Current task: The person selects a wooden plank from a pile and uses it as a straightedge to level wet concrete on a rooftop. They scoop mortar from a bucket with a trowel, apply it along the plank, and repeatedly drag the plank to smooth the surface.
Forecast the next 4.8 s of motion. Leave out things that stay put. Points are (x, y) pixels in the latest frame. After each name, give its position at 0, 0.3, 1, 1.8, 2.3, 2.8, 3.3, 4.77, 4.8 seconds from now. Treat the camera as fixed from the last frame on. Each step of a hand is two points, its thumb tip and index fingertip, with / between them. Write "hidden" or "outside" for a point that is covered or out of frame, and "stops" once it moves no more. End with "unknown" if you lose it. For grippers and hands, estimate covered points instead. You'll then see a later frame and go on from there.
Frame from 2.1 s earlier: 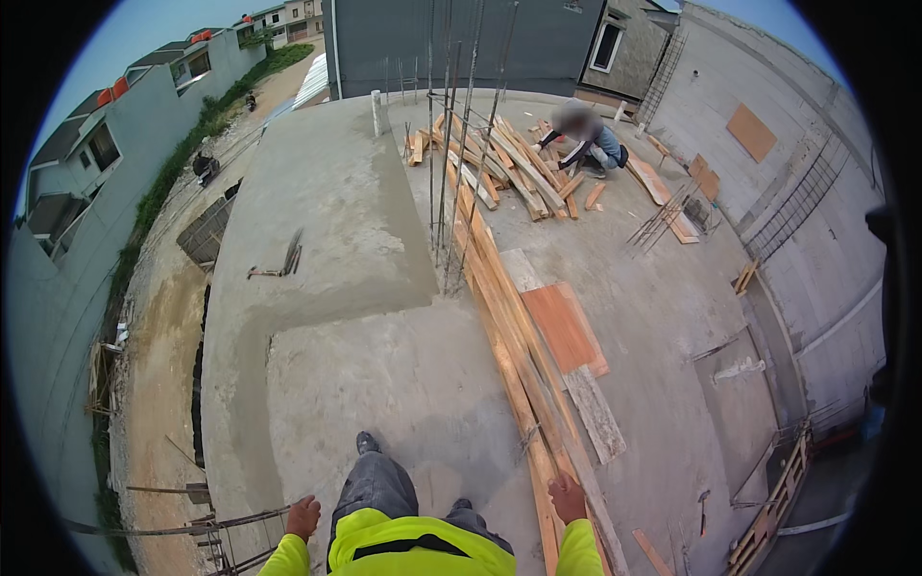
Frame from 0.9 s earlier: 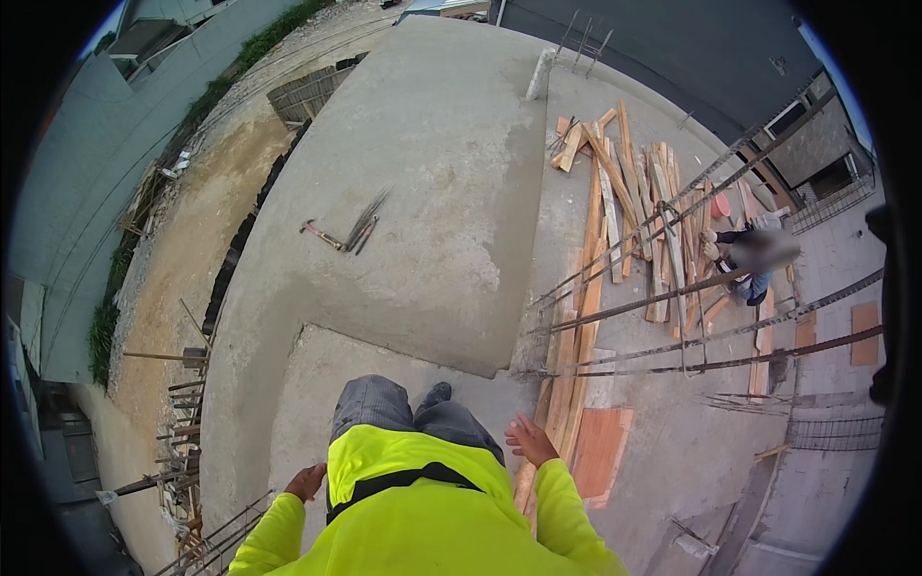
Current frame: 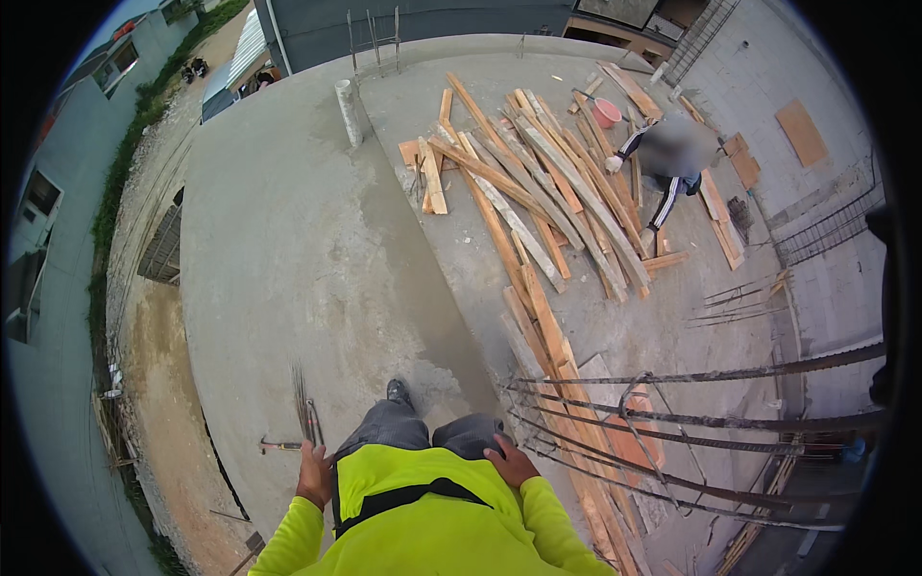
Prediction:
brown wooden plank with nail holes: (486, 173) (486, 173) (486, 173) (482, 178) (479, 180) (490, 149) (502, 142) stops
short orange-brown wooden plank: hidden hidden hidden hidden hidden (528, 180) (528, 180) (510, 153) (511, 152)
left hand: (304, 439)/(327, 445) (285, 343)/(294, 346) (393, 249)/(387, 253) (458, 208)/(455, 204) (458, 204)/(455, 202) (452, 202)/(451, 199) (455, 197)/(454, 194) (466, 202)/(463, 198) (466, 204)/(462, 200)
right hand: (485, 453)/(498, 436) (468, 386)/(487, 375) (523, 234)/(529, 239) (507, 199)/(508, 191) (506, 204)/(501, 199) (483, 167)/(490, 156) (512, 203)/(520, 201) (505, 166)/(512, 175) (505, 166)/(513, 174)

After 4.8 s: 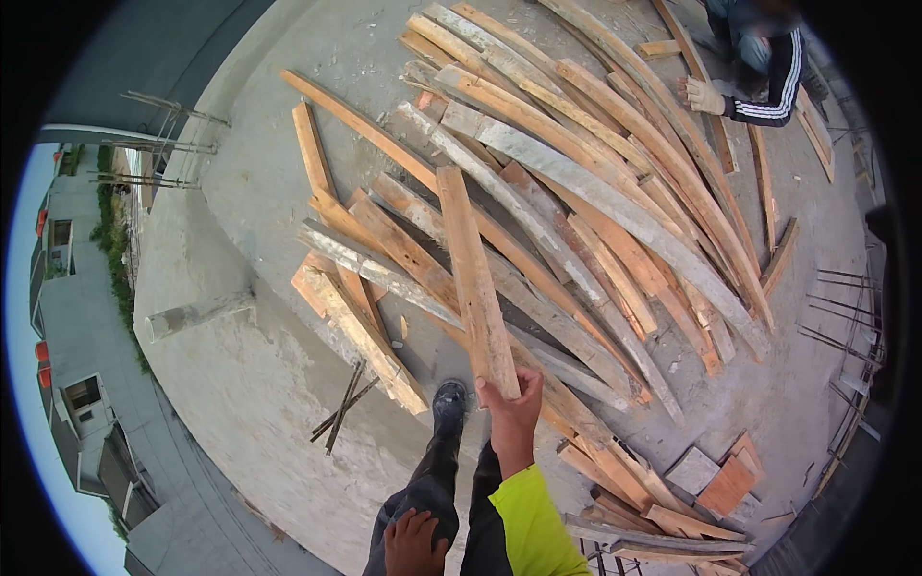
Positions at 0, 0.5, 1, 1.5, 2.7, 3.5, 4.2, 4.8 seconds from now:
short orange-brown wooden plank: (477, 281) (470, 345) (467, 406) (514, 450) outside outside (517, 382) (478, 239)
left hand: (445, 543)/(436, 522) (433, 536)/(426, 519) (461, 447)/(472, 437) (509, 557)/(517, 520) outside outside (504, 553)/(501, 534) (522, 503)/(510, 453)
right hand: (478, 383)/(507, 370) (496, 468)/(507, 430) (485, 562)/(478, 523) (555, 550)/(555, 519) outside outside outside outside

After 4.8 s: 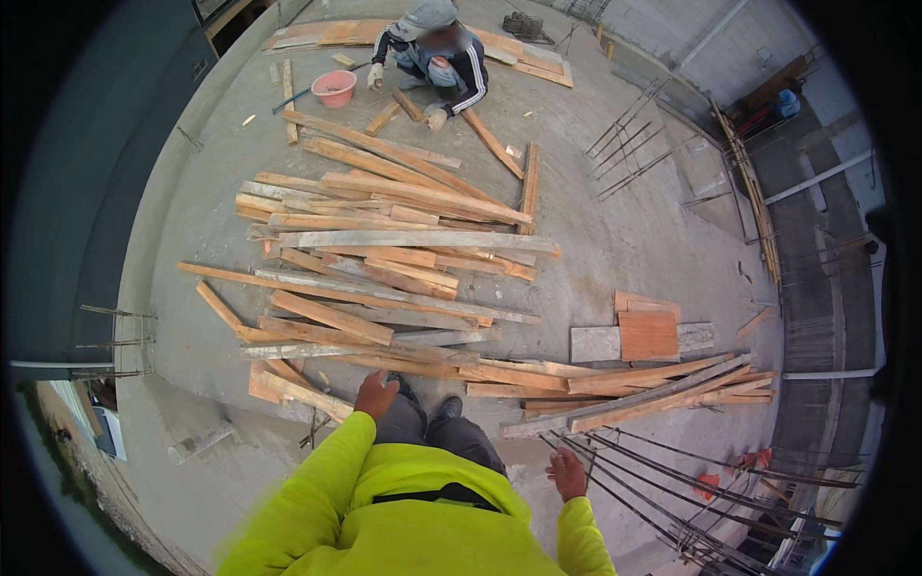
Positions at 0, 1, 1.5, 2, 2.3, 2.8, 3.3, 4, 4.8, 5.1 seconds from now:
long cement-stained straightedge plank: (389, 168) (389, 168) (389, 168) (389, 168) (407, 181) (486, 169) (553, 239) (678, 126) (768, 308) (756, 333)
left hand: (395, 383)/(381, 370) (395, 373)/(381, 374) (510, 313)/(495, 307) (489, 375)/(476, 375) (492, 374)/(478, 375) (496, 283)/(486, 286) (535, 229)/(536, 243) (754, 176)/(739, 172) (768, 255)/(764, 263) (768, 262)/(764, 264)
right hand: (551, 457)/(556, 450) (603, 330)/(608, 318) (504, 210)/(505, 206) (472, 206)/(477, 206) (478, 213)/(482, 206) (553, 202)/(542, 210) (656, 290)/(645, 260) (710, 271)/(716, 268) (764, 283)/(761, 302) (770, 306)/(761, 307)

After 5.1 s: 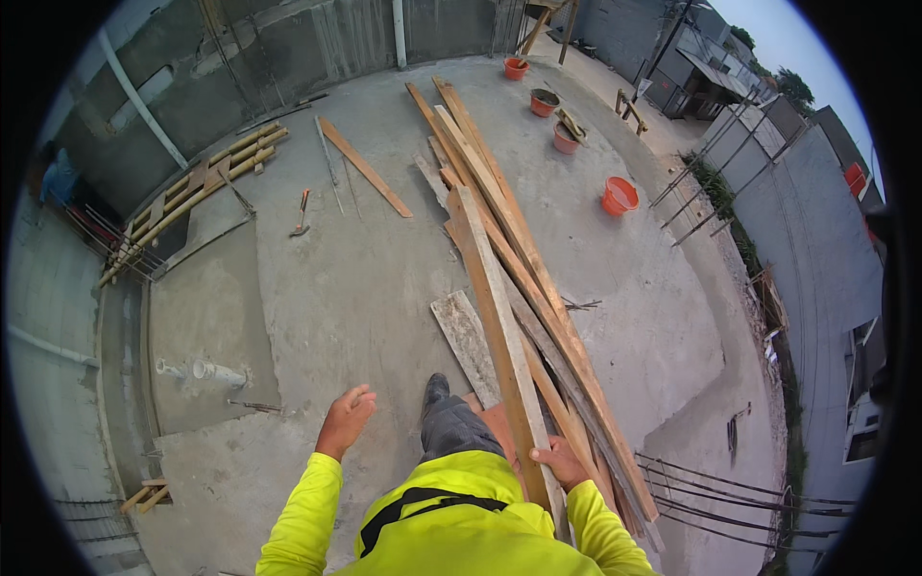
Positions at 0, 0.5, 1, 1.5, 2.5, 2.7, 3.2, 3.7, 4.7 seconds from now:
long cement-stained straightedge plank: (501, 331) (505, 249) (533, 165) (569, 129) (562, 67) (559, 59) (558, 61) (550, 60) (544, 79)
left hand: (371, 408)/(366, 390) (312, 398)/(311, 396) (344, 152)/(343, 155) (430, 117)/(425, 125) (470, 74)/(466, 80) (467, 41)/(463, 44) (506, 20)/(507, 20) (538, 37)/(546, 35) (529, 68)/(535, 68)
right hand: (532, 460)/(523, 452) (531, 325)/(536, 318) (536, 181)/(534, 185) (566, 127)/(571, 132) (577, 64)/(579, 68) (570, 53)/(573, 55) (562, 52)/(566, 53) (562, 51)/(564, 50) (549, 85)/(551, 84)

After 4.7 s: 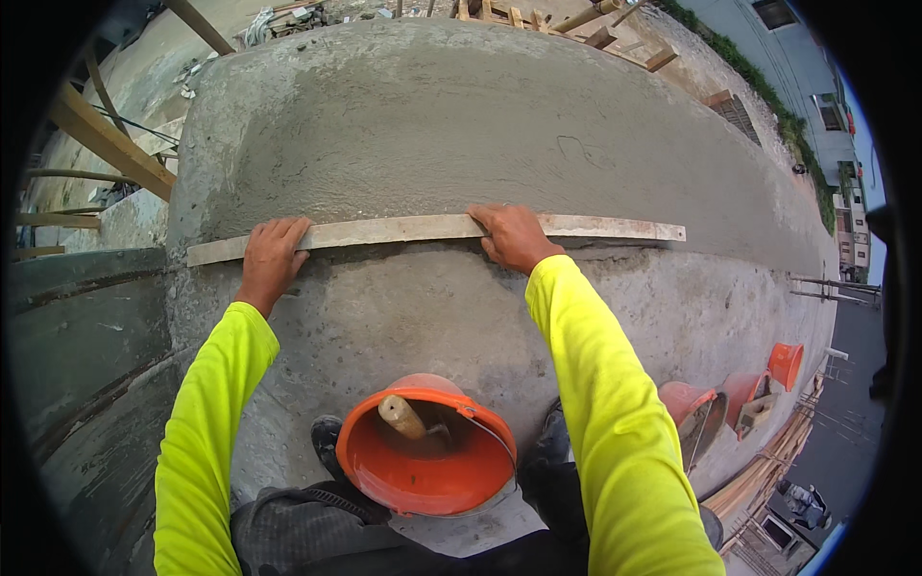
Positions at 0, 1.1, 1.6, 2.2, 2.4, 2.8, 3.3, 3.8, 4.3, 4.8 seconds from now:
long cement-stained straightedge plank: (432, 228) (388, 230) (456, 227) (464, 228) (453, 226) (501, 223) (496, 213) (507, 200) (521, 198) (522, 198)
orange bucket with a little water: (426, 446) (426, 446) (426, 446) (426, 446) (426, 446) (422, 446) (561, 485) (552, 509) (570, 515) (570, 515)
wooden-handled trowel: (415, 426) (415, 426) (415, 426) (415, 426) (415, 426) (415, 426) (415, 426) (415, 426) (599, 511) (656, 573)
left hand: (300, 255)/(306, 221) (297, 240)/(308, 220) (360, 253)/(370, 215) (361, 238)/(369, 217) (364, 233)/(372, 214) (355, 232)/(367, 212) (344, 225)/(353, 205) (336, 213)/(348, 201) (338, 207)/(345, 195) (333, 211)/(340, 199)
right hand: (487, 235)/(473, 212) (529, 238)/(506, 214) (506, 236)/(495, 221) (534, 245)/(533, 199) (557, 379)/(569, 332) (487, 450)/(478, 420) (591, 521)/(595, 502) (546, 546)/(557, 535) (600, 512)/(611, 498) outside

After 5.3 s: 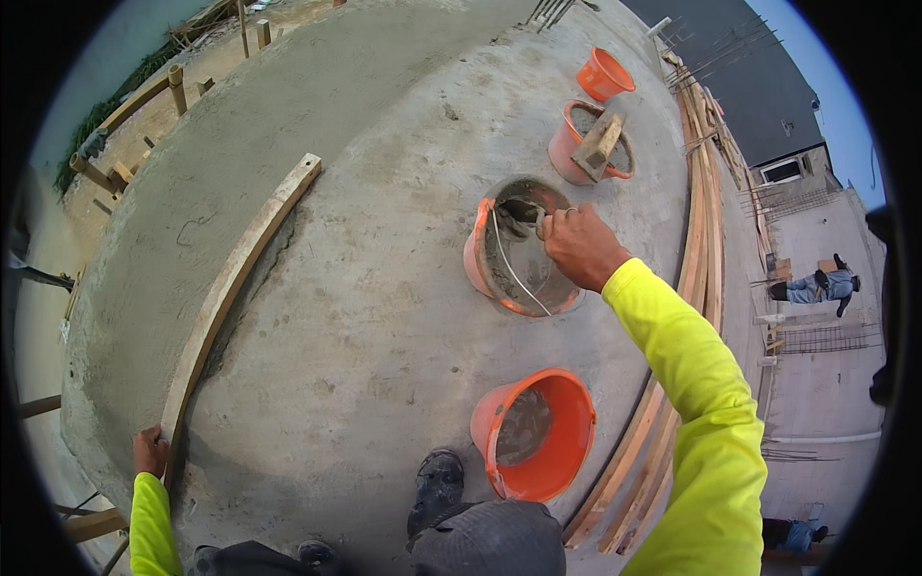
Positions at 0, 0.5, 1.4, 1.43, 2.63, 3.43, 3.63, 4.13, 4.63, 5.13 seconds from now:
long cement-stained straightedge plank: (226, 284) (221, 290) (223, 301) (223, 301) (219, 310) (211, 348) (211, 348) (213, 344) (228, 300) (228, 291)
wooden-handled trowel: (536, 220) (539, 249) (573, 277) (557, 283) (547, 306) (313, 195) (332, 270) (344, 238) (501, 292) (538, 263)
right hand: (567, 238)/(565, 231) (571, 268)/(565, 258) (592, 320)/(603, 289) (585, 342)/(593, 308) (573, 332)/(566, 307) (370, 221)/(350, 195) (389, 280)/(367, 253) (360, 266)/(370, 256) (534, 344)/(546, 313) (558, 286)/(562, 268)

